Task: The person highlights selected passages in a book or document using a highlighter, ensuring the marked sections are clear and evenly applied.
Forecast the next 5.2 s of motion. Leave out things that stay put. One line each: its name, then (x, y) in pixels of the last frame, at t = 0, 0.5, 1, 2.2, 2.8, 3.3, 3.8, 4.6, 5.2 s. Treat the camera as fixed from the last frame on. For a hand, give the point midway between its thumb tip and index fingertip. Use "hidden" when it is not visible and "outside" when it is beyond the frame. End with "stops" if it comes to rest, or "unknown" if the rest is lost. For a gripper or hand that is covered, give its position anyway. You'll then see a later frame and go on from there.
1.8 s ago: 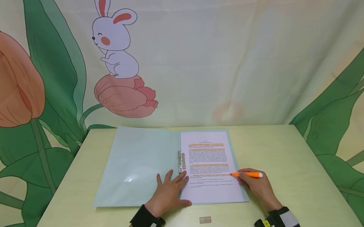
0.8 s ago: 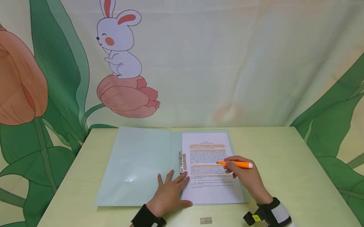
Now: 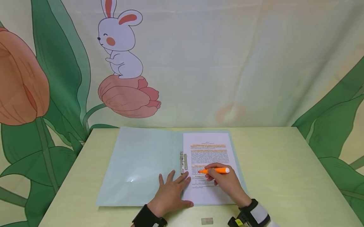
orange highlighter: (215, 171) (209, 174) (207, 176) (209, 176) (213, 176) (215, 176) (218, 177) (222, 177) (226, 177)
right hand: (200, 163) (195, 167) (194, 168) (195, 169) (198, 168) (201, 168) (203, 169) (206, 169) (210, 169)

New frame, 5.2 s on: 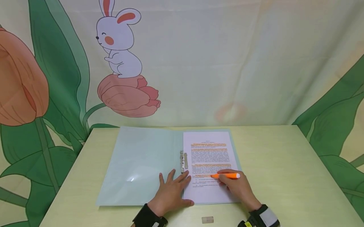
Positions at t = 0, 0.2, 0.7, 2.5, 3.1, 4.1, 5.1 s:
orange highlighter: (226, 176) (227, 176) (229, 176) (239, 176) (243, 177) (248, 177) (251, 178)
right hand: (210, 168) (211, 167) (212, 167) (222, 168) (225, 168) (229, 168) (231, 168)

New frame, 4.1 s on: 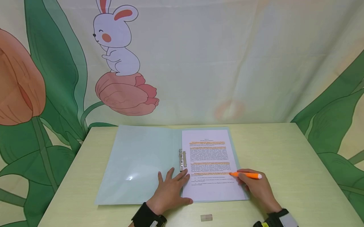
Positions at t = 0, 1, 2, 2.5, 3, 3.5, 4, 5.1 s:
orange highlighter: (247, 175) (250, 176) (247, 170) (241, 170) (232, 166) (222, 163) (225, 163) (211, 169)
right hand: (228, 166) (230, 166) (227, 160) (221, 160) unknown

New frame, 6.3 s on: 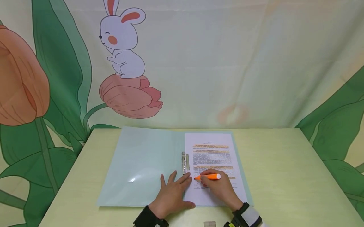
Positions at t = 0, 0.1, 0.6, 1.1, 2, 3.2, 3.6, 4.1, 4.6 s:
orange highlighter: (208, 177) (208, 177) (208, 177) (210, 177) (214, 178) (220, 178) (221, 178) (222, 178) (232, 168)
right hand: (195, 169) (195, 170) (194, 170) (196, 170) (200, 170) (205, 170) (205, 171) (206, 170) (214, 160)

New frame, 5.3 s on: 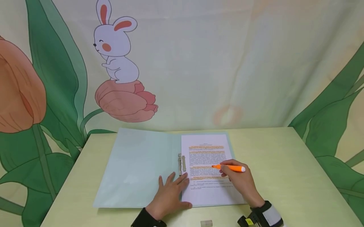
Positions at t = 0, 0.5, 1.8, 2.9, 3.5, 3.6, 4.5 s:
orange highlighter: (230, 168) (234, 167) (270, 168) stops
left hand: (186, 184) (188, 182) (231, 179) (231, 180) (230, 180) (230, 179) (227, 170)
right hand: (212, 159) (217, 158) (248, 156) stops

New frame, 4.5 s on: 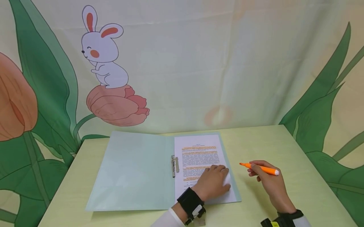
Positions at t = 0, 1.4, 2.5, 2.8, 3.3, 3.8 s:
printed page with orange highlights: (202, 168) (202, 167) (193, 167) (191, 166) (178, 162) (166, 166)
left hand: (220, 169) (212, 161) (184, 161) (181, 161) (164, 166) (152, 174)

